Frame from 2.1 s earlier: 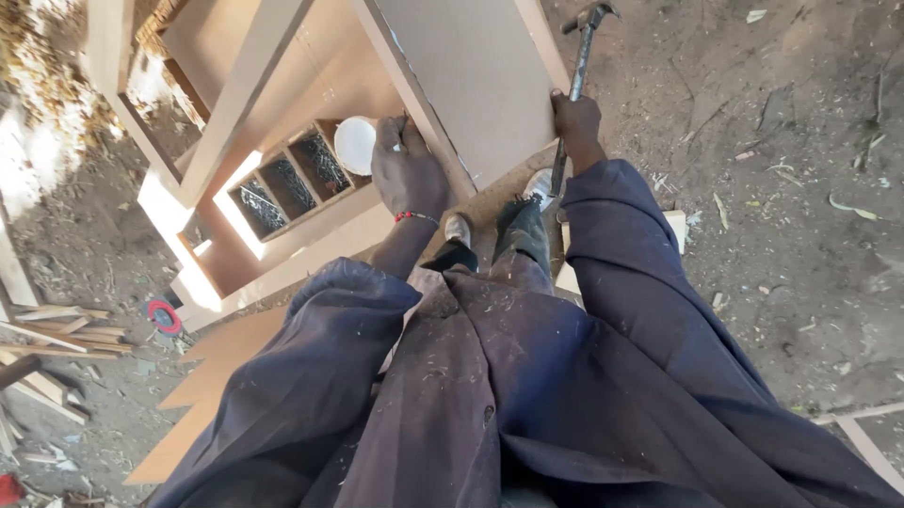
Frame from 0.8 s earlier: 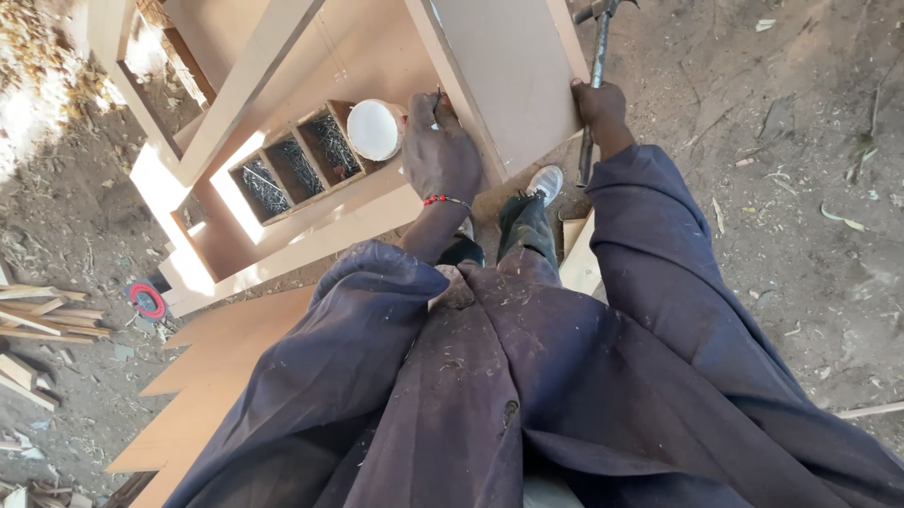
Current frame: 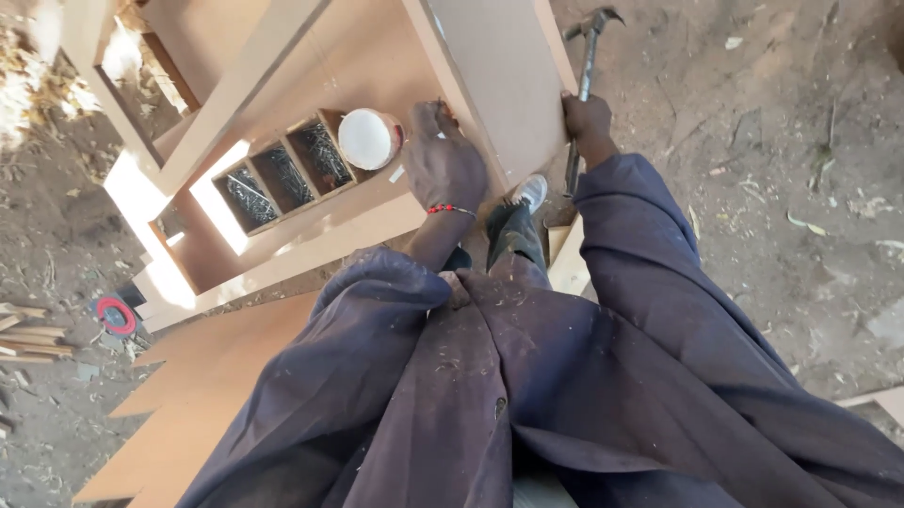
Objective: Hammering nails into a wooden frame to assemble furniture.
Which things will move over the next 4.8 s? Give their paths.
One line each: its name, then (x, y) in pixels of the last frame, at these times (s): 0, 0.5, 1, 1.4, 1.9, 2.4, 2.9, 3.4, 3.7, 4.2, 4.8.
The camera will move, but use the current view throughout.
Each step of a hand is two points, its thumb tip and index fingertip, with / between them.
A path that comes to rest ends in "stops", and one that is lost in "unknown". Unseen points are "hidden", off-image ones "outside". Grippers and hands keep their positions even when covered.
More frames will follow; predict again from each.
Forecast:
metal claw hammer: (583, 87) (586, 88) (610, 158) (614, 216) (619, 240) (638, 240) (662, 202) (656, 195) (678, 174) (671, 186) (652, 187)
small steel nail: hidden hidden hidden hidden hidden hidden (592, 119) (583, 122) (579, 123) (564, 124) (584, 124)
left hand: (435, 115)/(445, 120) (438, 112)/(445, 112) (437, 107)/(442, 105) (437, 101)/(442, 97) (412, 58)/(409, 72) (630, 79)/(632, 74) (587, 120)/(586, 118) (584, 121)/(580, 119) (579, 119)/(576, 118) (563, 118)/(572, 117) (590, 119)/(589, 116)
right hand: (563, 91)/(574, 105) (561, 98)/(569, 105) (589, 157)/(596, 155) (590, 216)/(588, 216) (593, 240)/(599, 234) (612, 245)/(612, 236) (652, 204)/(638, 213) (645, 206)/(634, 210) (671, 199)/(660, 185) (663, 204)/(658, 192) (649, 207)/(635, 201)

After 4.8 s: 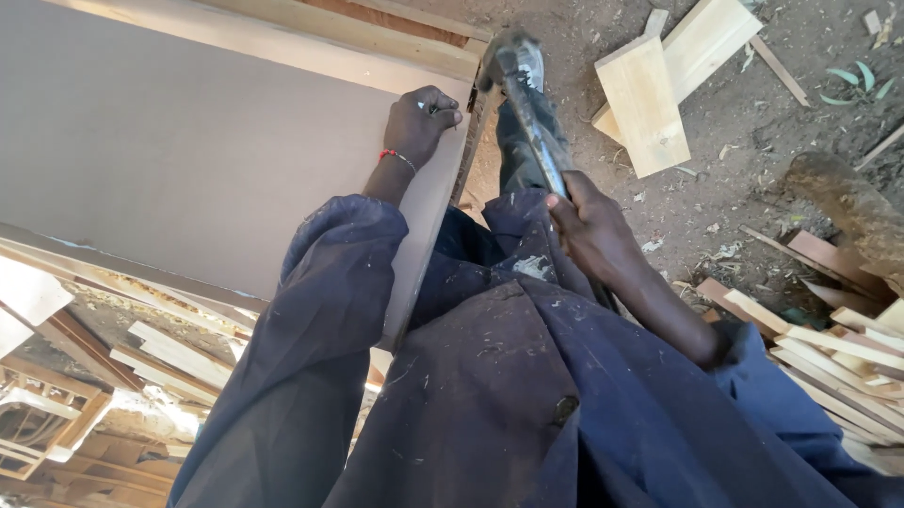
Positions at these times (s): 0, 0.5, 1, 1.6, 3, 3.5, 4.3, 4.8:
metal claw hammer: (545, 158) (556, 133) (542, 144) (531, 150) (642, 105) (582, 115) (792, 17) outside
left hand: (456, 116)/(454, 114) (459, 119)/(461, 124) (455, 125)/(459, 127) (425, 107)/(428, 92) (419, 103)/(424, 87) (416, 103)/(414, 88) (410, 106)/(415, 90) (410, 105)/(412, 83)
right hand: (550, 196)/(549, 175) (556, 178)/(561, 193) (545, 177)/(546, 174) (544, 189)/(548, 205) (647, 122)/(619, 129) (580, 86)/(583, 85) (779, 24)/(738, 53) outside

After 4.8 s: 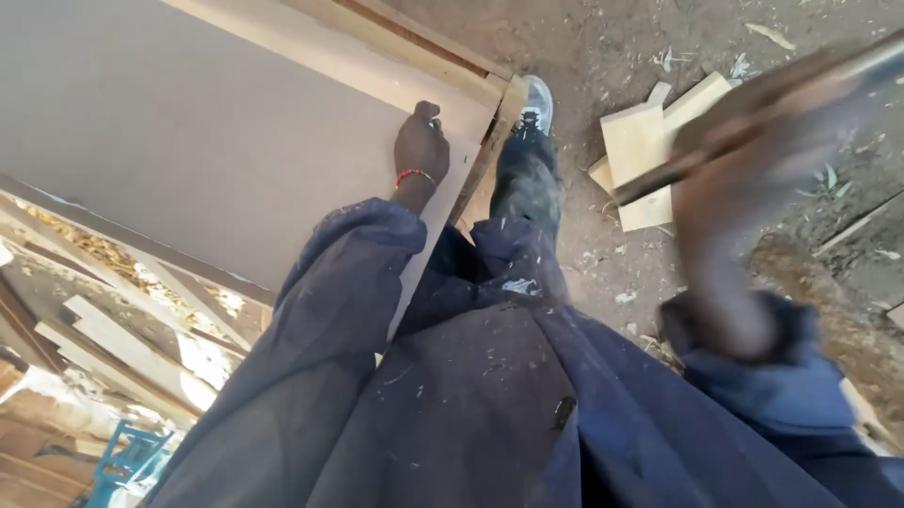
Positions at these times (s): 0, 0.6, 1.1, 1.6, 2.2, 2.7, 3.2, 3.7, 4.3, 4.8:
metal claw hammer: (791, 106) (522, 225) (529, 211) (545, 125) (569, 104) (576, 91) (522, 156) (632, 193) (521, 253) (472, 315)
small steel nail: hidden hidden hidden hidden hidden (510, 147) (421, 193) (377, 302) (380, 303) (371, 311)
left hand: (430, 133)/(435, 113) (433, 134)/(436, 121) (431, 143)/(434, 131) (484, 145)/(489, 140) (526, 181)/(520, 185) (491, 146)/(501, 141) (431, 195)/(413, 205) (381, 296)/(384, 295) (382, 300)/(387, 292) (381, 301)/(389, 289)
right hand: (810, 82)/(773, 80) (553, 247)/(557, 254) (538, 247)/(549, 257) (529, 185)/(541, 188) (539, 177)/(551, 160) (523, 144)/(546, 136) (492, 222)/(507, 211) (605, 275)/(607, 270) (540, 317)/(540, 325) (530, 341)/(524, 343)

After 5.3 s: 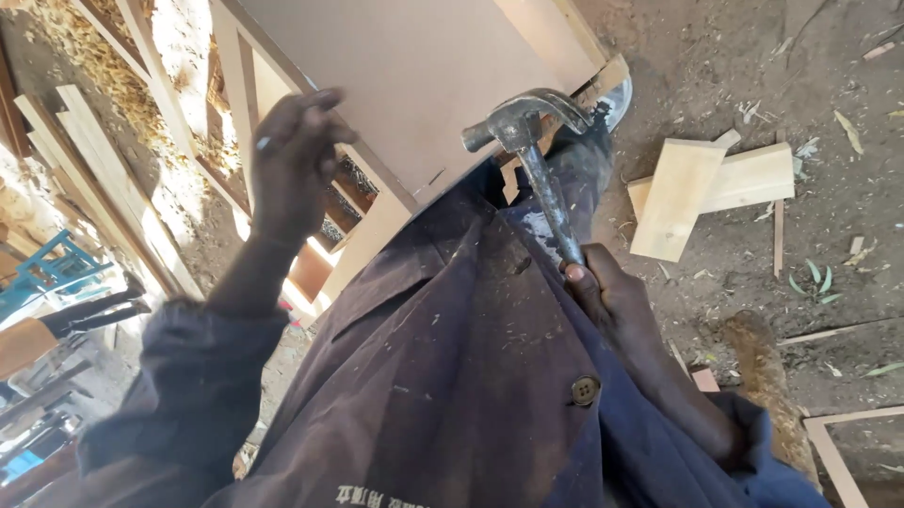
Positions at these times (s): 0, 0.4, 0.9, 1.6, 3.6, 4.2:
metal claw hammer: (554, 212) (535, 213) (535, 211) (804, 250) (503, 205) (543, 165)
left hand: (321, 120)/(342, 107) (352, 150)/(369, 182) (383, 155)/(379, 187) (388, 152)/(382, 183) (381, 147)/(366, 175) (370, 156)/(367, 178)
right hand: (575, 265)/(569, 272) (550, 258)/(555, 266) (551, 253)/(557, 261) (561, 260)/(560, 253) (530, 241)/(537, 238) (538, 210)/(545, 220)

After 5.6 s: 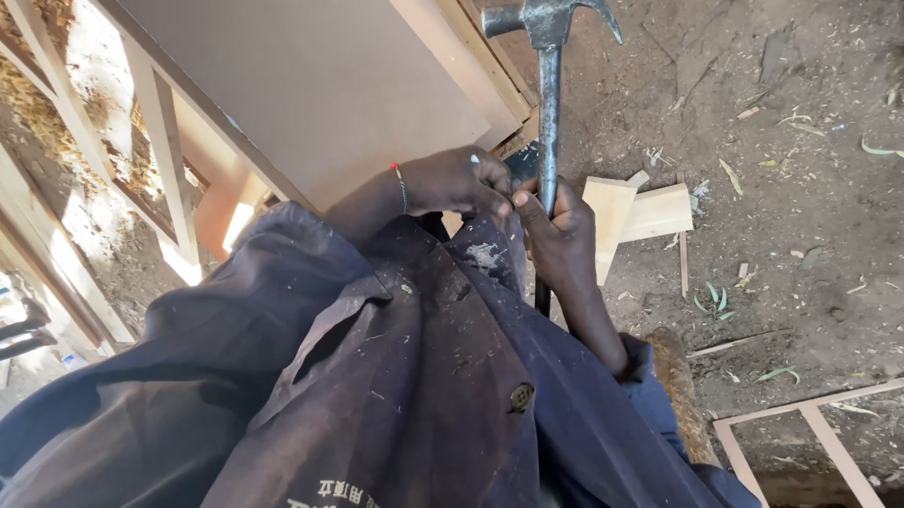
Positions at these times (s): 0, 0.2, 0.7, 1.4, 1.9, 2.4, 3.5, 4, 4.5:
metal claw hammer: (548, 141) (562, 148) (515, 204) (546, 196) (698, 216) (697, 212) (479, 230) (480, 208) (485, 206)
small steel nail: (510, 200) (459, 141) (437, 158) (439, 159) (433, 154) (433, 154) hidden hidden hidden
left hand: (513, 208)/(509, 202) (456, 148)/(458, 151) (438, 165)/(442, 158) (442, 165)/(442, 159) (349, 180)/(375, 183) (373, 179)/(375, 187) (375, 184)/(382, 185) (371, 175)/(374, 177) (367, 175)/(374, 173)
right hand: (525, 192)/(523, 193) (530, 197)/(530, 200) (523, 238)/(508, 250) (530, 236)/(525, 244) (627, 235)/(627, 223) (632, 222)/(635, 218) (496, 244)/(492, 255) (476, 245)/(479, 257) (489, 235)/(492, 246)

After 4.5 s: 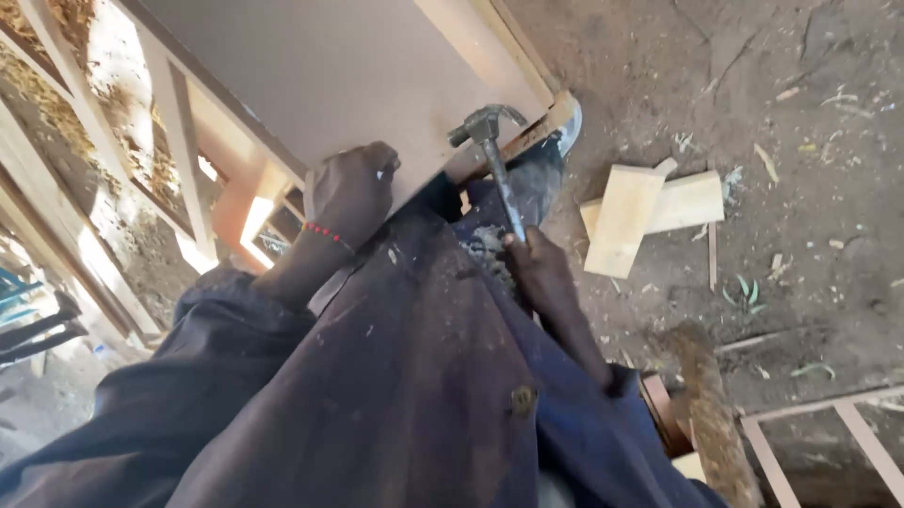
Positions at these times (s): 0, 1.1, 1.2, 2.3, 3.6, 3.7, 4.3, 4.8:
metal claw hammer: (508, 205) (562, 177) (577, 181) (500, 149) (496, 34) outside outside outside
left hand: (388, 177)/(395, 174) (392, 169)/(397, 167) (395, 173)/(400, 169) (368, 148)/(391, 155) (276, 140)/(266, 123) (249, 156)/(241, 143) (270, 166)/(281, 156) (266, 175)/(280, 168)
right hand: (514, 234)/(516, 245) (551, 207)/(549, 224) (565, 202)/(561, 221) (489, 175)/(501, 188) (482, 79)/(505, 87) (522, 32)/(549, 38) outside outside

